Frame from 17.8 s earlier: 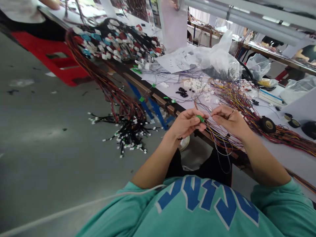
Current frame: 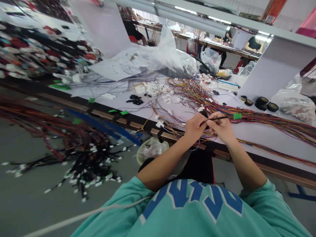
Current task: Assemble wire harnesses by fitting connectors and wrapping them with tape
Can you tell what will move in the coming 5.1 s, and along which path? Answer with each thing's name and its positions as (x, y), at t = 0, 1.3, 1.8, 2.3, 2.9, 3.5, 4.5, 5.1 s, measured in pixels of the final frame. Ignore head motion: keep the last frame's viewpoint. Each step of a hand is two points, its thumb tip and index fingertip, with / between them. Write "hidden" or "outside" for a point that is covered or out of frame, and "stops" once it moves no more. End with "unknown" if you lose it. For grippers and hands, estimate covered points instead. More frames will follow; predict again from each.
large black tape roll: (204, 116) (202, 108) (209, 130) (207, 128) (204, 120) (190, 132) (187, 128) (191, 131)
green connector: (238, 117) (243, 125) (247, 106) (238, 107) (222, 98) (182, 91) (162, 89) (187, 79)
multicolored wire harness: (208, 126) (205, 127) (205, 122) (205, 120) (198, 125) (196, 118) (193, 121) (192, 118)
left hand: (209, 121)/(207, 125) (204, 109)/(204, 110) (209, 128)/(209, 119) (211, 120)/(208, 122) (200, 114)/(198, 119) (197, 114)/(194, 120) (193, 112)/(195, 115) (197, 115)/(187, 122)
right hand: (207, 120)/(211, 121) (210, 113)/(212, 117) (210, 112)/(215, 116) (206, 114)/(212, 121) (201, 123)/(198, 117) (198, 123)/(194, 119) (193, 127)/(191, 124) (196, 129)/(188, 128)

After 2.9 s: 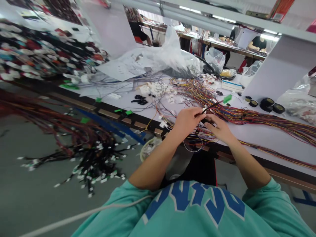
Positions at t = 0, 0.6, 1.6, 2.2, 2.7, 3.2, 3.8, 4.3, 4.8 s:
large black tape roll: (208, 120) (194, 133) (190, 129) (195, 132) (210, 123) (197, 136) (193, 129) (192, 130) (191, 131)
green connector: (227, 99) (186, 91) (167, 89) (192, 80) (161, 109) (170, 100) (209, 84) (230, 144) (234, 111)
multicolored wire harness: (201, 126) (200, 119) (197, 122) (196, 118) (199, 128) (199, 122) (197, 121) (203, 130) (203, 125)
left hand: (204, 115)/(201, 120) (201, 115)/(198, 121) (197, 113)/(199, 116) (201, 116)/(191, 123) (199, 121)/(199, 125) (200, 118)/(198, 123) (200, 119)/(198, 122) (207, 124)/(205, 127) (203, 120)/(197, 123)
right hand: (205, 124)/(202, 117) (202, 124)/(197, 119) (197, 128)/(195, 124) (200, 130)/(192, 129) (206, 131)/(204, 122) (207, 127)/(200, 122) (187, 144)/(186, 139) (201, 123)/(198, 122) (205, 124)/(203, 125)

